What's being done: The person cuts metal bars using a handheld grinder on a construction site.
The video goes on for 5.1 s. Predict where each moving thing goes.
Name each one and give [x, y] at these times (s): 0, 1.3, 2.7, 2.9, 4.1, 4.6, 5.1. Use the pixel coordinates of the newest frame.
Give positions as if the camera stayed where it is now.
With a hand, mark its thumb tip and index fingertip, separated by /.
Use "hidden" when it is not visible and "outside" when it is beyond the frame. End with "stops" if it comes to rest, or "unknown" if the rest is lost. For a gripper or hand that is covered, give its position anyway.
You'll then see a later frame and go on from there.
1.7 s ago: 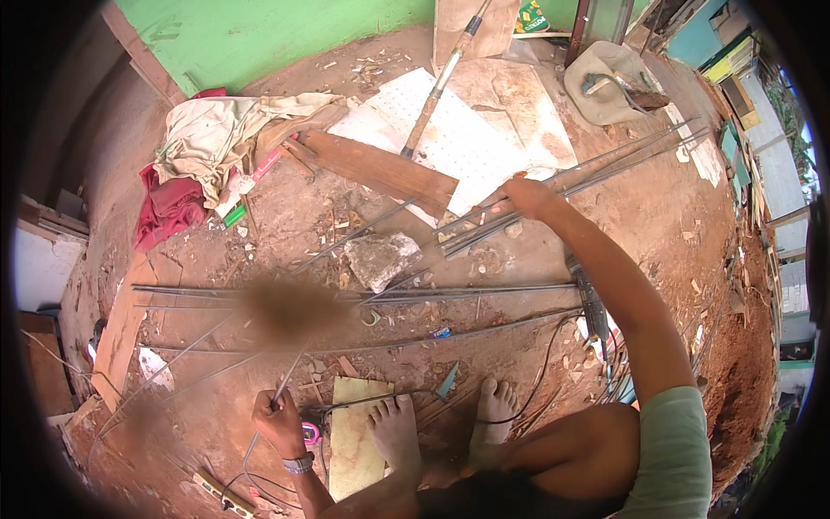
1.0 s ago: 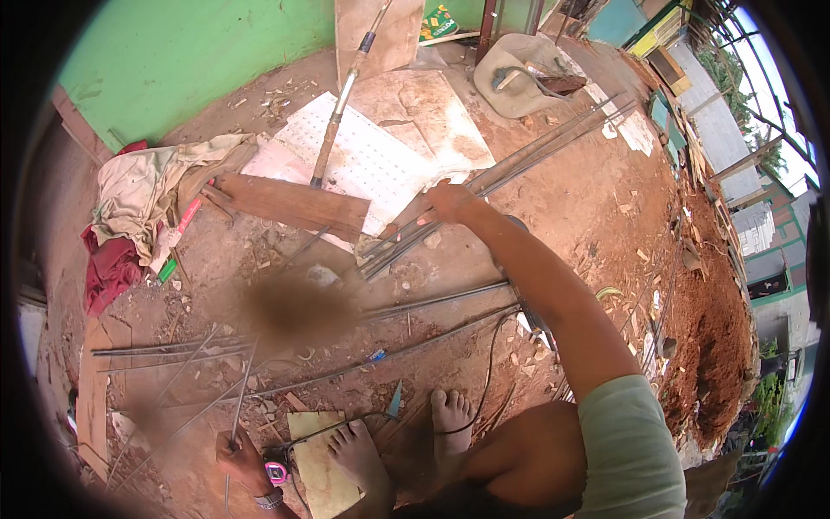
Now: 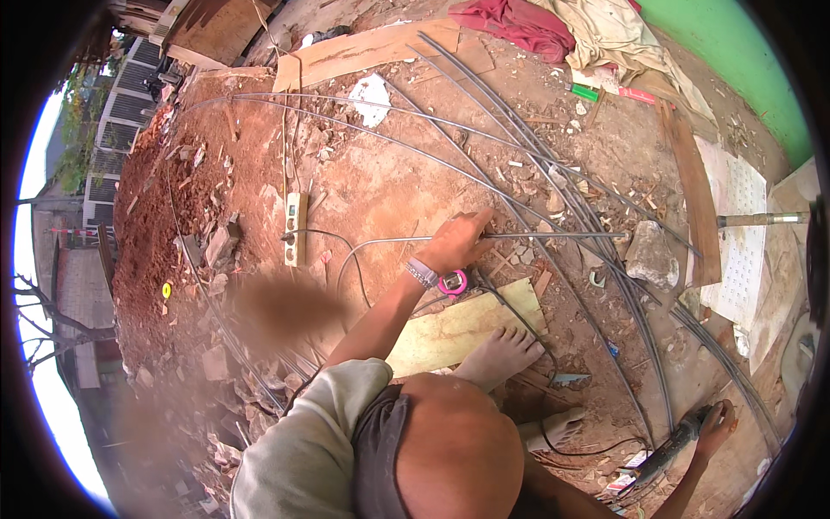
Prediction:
bent steel rod: [493, 236] [513, 245] [437, 233] stops
cream power strip: [294, 230] [294, 230] [294, 230] [294, 230] [304, 218] [361, 272] [363, 270]
black power cord with plug: [499, 298] [499, 298] [499, 298] [499, 298] [499, 298] [397, 294] [378, 300]
left hand: [495, 243]/[494, 221] [458, 292]/[460, 254] [424, 292]/[410, 268] [345, 255]/[332, 249] [312, 230]/[305, 226] [376, 300]/[371, 288] [379, 300]/[347, 254]
right hand: [720, 406]/[726, 401] [698, 449]/[710, 441] [652, 452]/[668, 458] [657, 450]/[675, 453] [664, 337]/[667, 307] [382, 306]/[386, 282] [365, 300]/[381, 295]

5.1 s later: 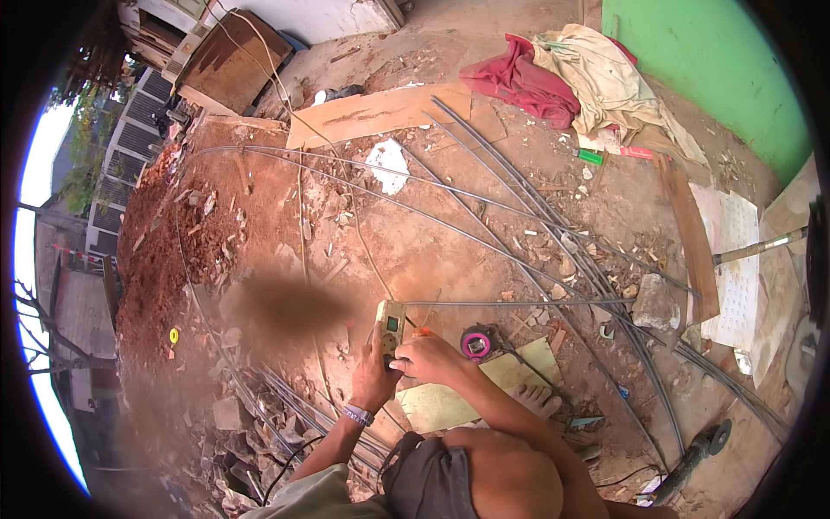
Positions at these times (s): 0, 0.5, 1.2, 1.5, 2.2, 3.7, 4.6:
cream power strip: [388, 337] [380, 340] hidden hidden [352, 358] [399, 367] [399, 367]
black power cord with plug: [396, 361] [389, 362] [404, 281] [437, 269] [462, 275] [639, 296] [629, 464]
left hand: [404, 365]/[373, 323] [392, 367]/[370, 322] [346, 371]/[321, 338] [348, 373]/[325, 350] [385, 385]/[379, 382] [553, 207]/[564, 194] [494, 371]/[500, 340]
right hand: [394, 366]/[408, 361] [386, 365]/[396, 363] [421, 283]/[428, 281] [454, 287]/[457, 281] [445, 306]/[455, 273] [668, 338]/[655, 357] [670, 471]/[666, 471]

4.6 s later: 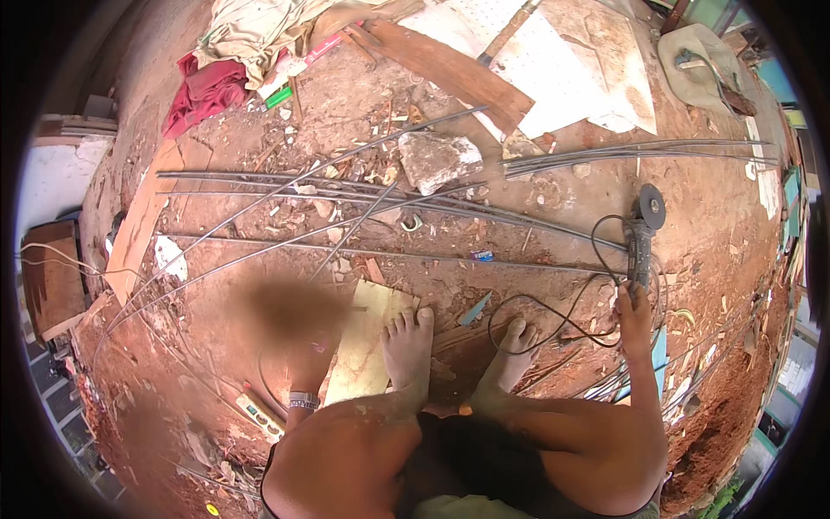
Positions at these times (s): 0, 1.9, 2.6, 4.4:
pink and black tape measure: hidden [445, 328] [450, 318] [341, 188]
left hand: [353, 343]/[329, 318] [446, 346]/[459, 295] [468, 315]/[464, 309] [415, 181]/[378, 157]
right hand: [618, 282]/[616, 282] [496, 320]/[492, 305] [495, 326]/[493, 313] [569, 224]/[557, 199]

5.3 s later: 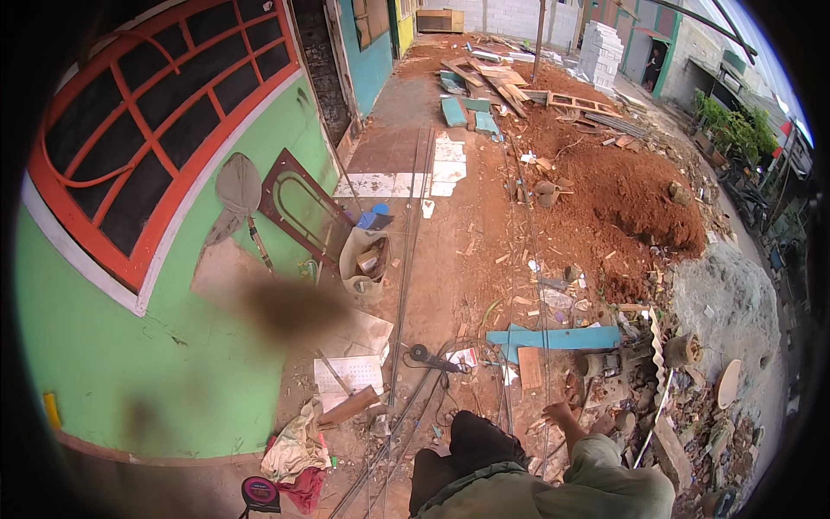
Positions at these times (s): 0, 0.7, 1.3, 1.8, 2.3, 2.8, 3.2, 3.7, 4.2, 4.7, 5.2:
bundle of cut steel rods: [406, 266] [406, 266] [406, 266] [406, 266] [406, 266] [406, 266] [440, 293] [440, 296] [437, 291] [416, 208] [426, 166]
pink and black tape measure: [261, 493] [352, 496] [441, 441] [429, 298] [433, 251] [442, 232] [448, 231] [454, 235] [459, 242] hidden hidden
left hand: outside [343, 482]/[345, 494] [432, 412]/[438, 421] [418, 291]/[416, 297] [435, 234]/[432, 244] [440, 213]/[434, 222] [444, 212]/[438, 222] [449, 216]/[444, 225] [448, 219]/[448, 233] [377, 173]/[376, 184] [356, 113]/[368, 113]
right hand: [544, 411]/[543, 413] [523, 421]/[521, 423] [555, 287]/[555, 291] [526, 222]/[527, 226] [445, 200]/[446, 203] [425, 249]/[412, 254] [424, 253]/[419, 255] [420, 254]/[418, 254] [416, 225]/[416, 223] [407, 169]/[408, 169] [408, 127]/[414, 129]

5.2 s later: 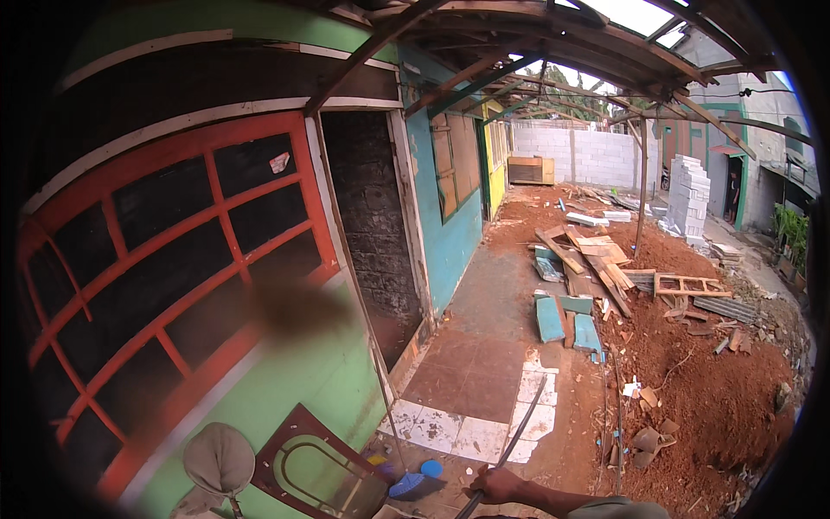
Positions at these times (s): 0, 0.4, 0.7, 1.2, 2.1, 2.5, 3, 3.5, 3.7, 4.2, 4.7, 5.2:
bundle of cut steel rods: [497, 470] hidden [537, 489] [572, 453] [479, 419] [519, 368] [564, 310] [558, 249] [554, 235] [534, 205] [515, 192] [513, 184]
pink and black tape measure: hidden hidden hidden hidden [495, 466] [546, 408] [587, 346] [567, 283] [561, 272] [534, 239] [516, 218] [514, 203]
left hand: outside [387, 489]/[410, 490] [385, 494]/[406, 492] [412, 482]/[427, 479] [494, 428]/[504, 442] [539, 372]/[544, 390] [578, 321]/[579, 335] [566, 263]/[566, 273] [561, 251]/[561, 260] [541, 219]/[540, 225] [524, 204]/[522, 209] [521, 193]/[519, 197]
right hand: [467, 494]/[479, 491] [511, 467]/[525, 471] [528, 460]/[547, 468] [524, 498]/[528, 492] [623, 476]/[632, 476] [628, 481]/[630, 483] [629, 434]/[632, 442] [610, 345]/[616, 356] [600, 316]/[607, 328] [571, 264]/[577, 275] [542, 238]/[546, 246] [529, 221]/[532, 226]

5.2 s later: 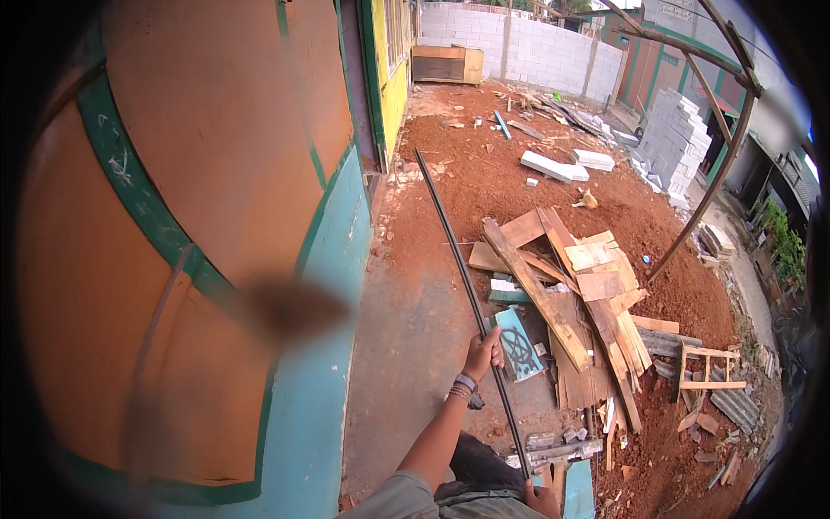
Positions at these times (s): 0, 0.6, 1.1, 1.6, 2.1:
bundle of cut steel rods: [481, 324] [478, 170] [466, 115] [475, 84] [494, 70]
pink and black tape measure: [476, 401] [470, 200] [443, 130] [454, 94] [469, 85]
left hand: [503, 324]/[496, 344] [487, 166]/[483, 178] [471, 114]/[467, 121] [478, 81]/[475, 86] [482, 73]/[486, 77]
right hand: [528, 487]/[534, 488] [505, 281]/[510, 298] [474, 166]/[474, 183] [470, 120]/[469, 132] [482, 90]/[480, 100]

